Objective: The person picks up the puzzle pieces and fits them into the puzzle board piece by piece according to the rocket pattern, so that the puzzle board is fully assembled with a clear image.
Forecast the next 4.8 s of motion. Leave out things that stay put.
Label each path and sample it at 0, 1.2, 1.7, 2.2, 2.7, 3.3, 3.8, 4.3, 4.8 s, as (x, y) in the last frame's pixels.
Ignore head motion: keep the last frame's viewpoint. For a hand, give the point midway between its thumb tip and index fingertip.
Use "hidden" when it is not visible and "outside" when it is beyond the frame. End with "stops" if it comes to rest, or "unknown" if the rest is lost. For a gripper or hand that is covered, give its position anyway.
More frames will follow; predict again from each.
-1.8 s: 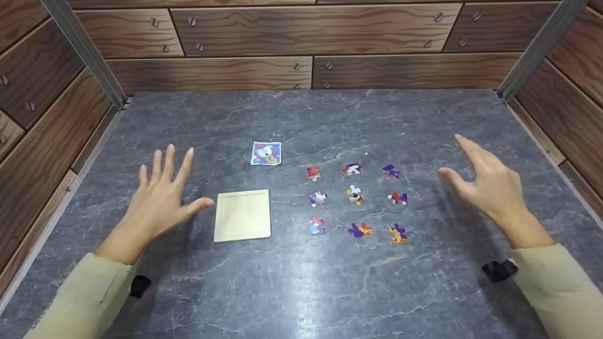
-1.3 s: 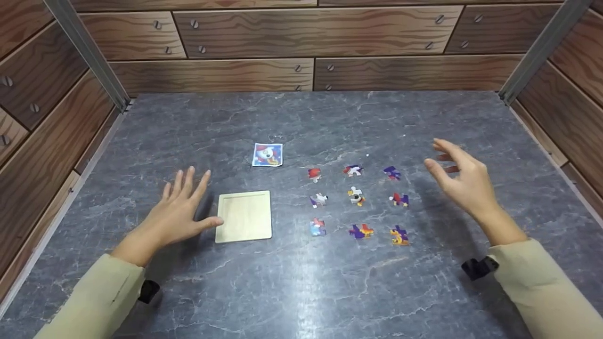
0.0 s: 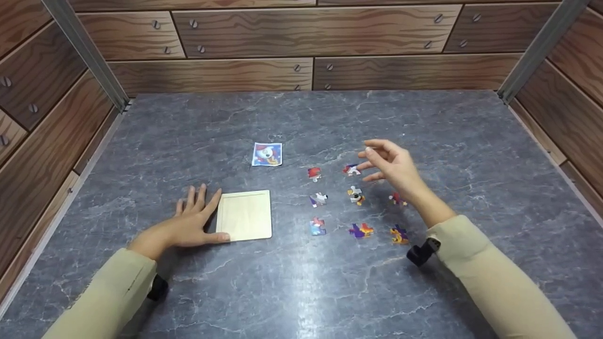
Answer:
red corner puzzle piece: (314, 173) (314, 173) (315, 173) (314, 174) (313, 174) (304, 173) (285, 179) (266, 186) (244, 195)
right hand: (370, 152) (328, 172) (326, 180) (325, 183) (325, 181) (316, 181) (299, 186) (280, 194) (260, 202)

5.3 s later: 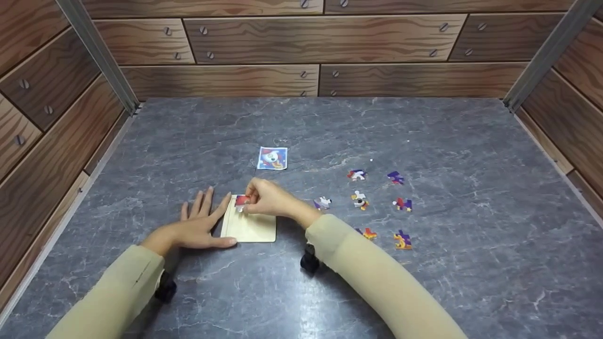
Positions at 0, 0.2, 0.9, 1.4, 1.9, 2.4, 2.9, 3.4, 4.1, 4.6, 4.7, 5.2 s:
right hand: (258, 208) (257, 210) (253, 209) (260, 202) (280, 193) (309, 186) (340, 176) (367, 172) (373, 180) stops

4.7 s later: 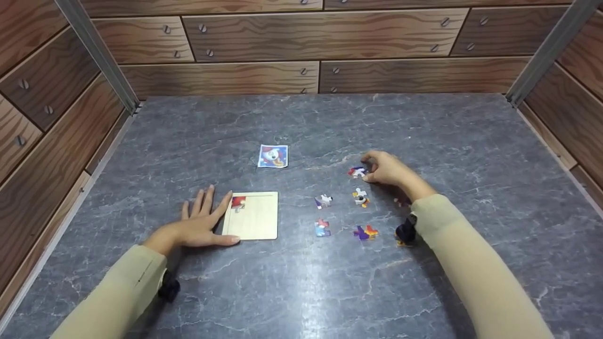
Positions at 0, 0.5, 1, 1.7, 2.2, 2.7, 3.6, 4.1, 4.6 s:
red, white and purple puzzle piece: (358, 172) (358, 172) (357, 171) (354, 171) (343, 171) (325, 177) (287, 191) (268, 196) (256, 199)
right hand: (370, 175) (371, 178) (369, 179) (366, 179) (357, 179) (340, 186) (303, 198) (285, 202) (274, 205)

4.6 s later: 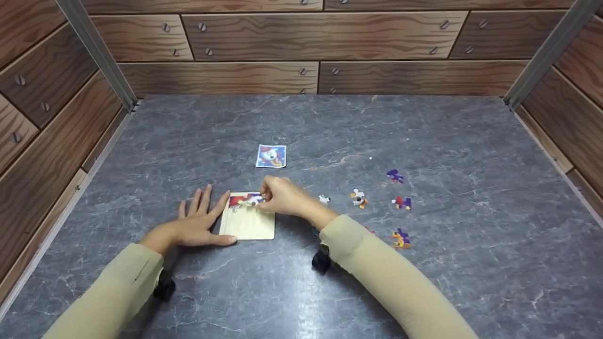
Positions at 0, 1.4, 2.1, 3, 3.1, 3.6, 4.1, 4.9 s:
right hand: (272, 205) (263, 209) (286, 197) (345, 188) (354, 187) (393, 184) (408, 180) (404, 183)

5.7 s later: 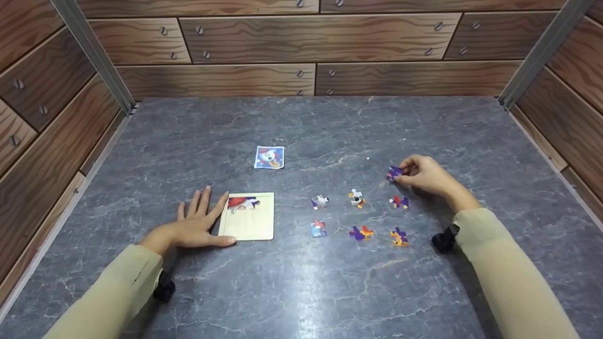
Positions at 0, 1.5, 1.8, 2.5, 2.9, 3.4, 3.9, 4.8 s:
purple corner puzzle piece: (395, 173) (349, 174) (336, 176) (299, 182) (283, 187) (267, 198) (265, 203) (262, 203)
right hand: (404, 180) (359, 181) (346, 183) (312, 188) (296, 194) (281, 202) (279, 207) (276, 206)

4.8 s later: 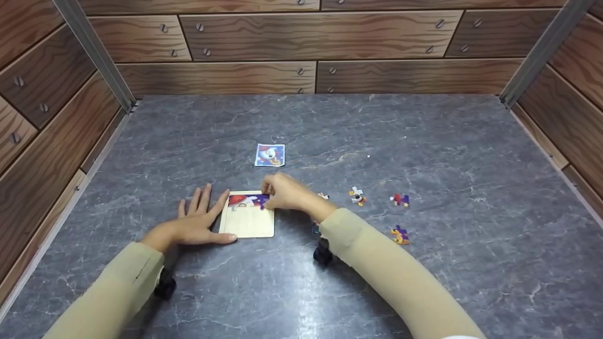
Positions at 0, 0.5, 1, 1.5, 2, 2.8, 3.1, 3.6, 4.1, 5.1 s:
white puzzle piece with purple edge: (323, 197) (323, 197) (323, 197) (323, 197) (321, 200) (321, 199) (320, 198) (318, 195) (309, 194) (267, 200)
right hand: (276, 204) (287, 198) (312, 192) (329, 193) (328, 202) (330, 205) (330, 203) (329, 201) (320, 201) (280, 207)

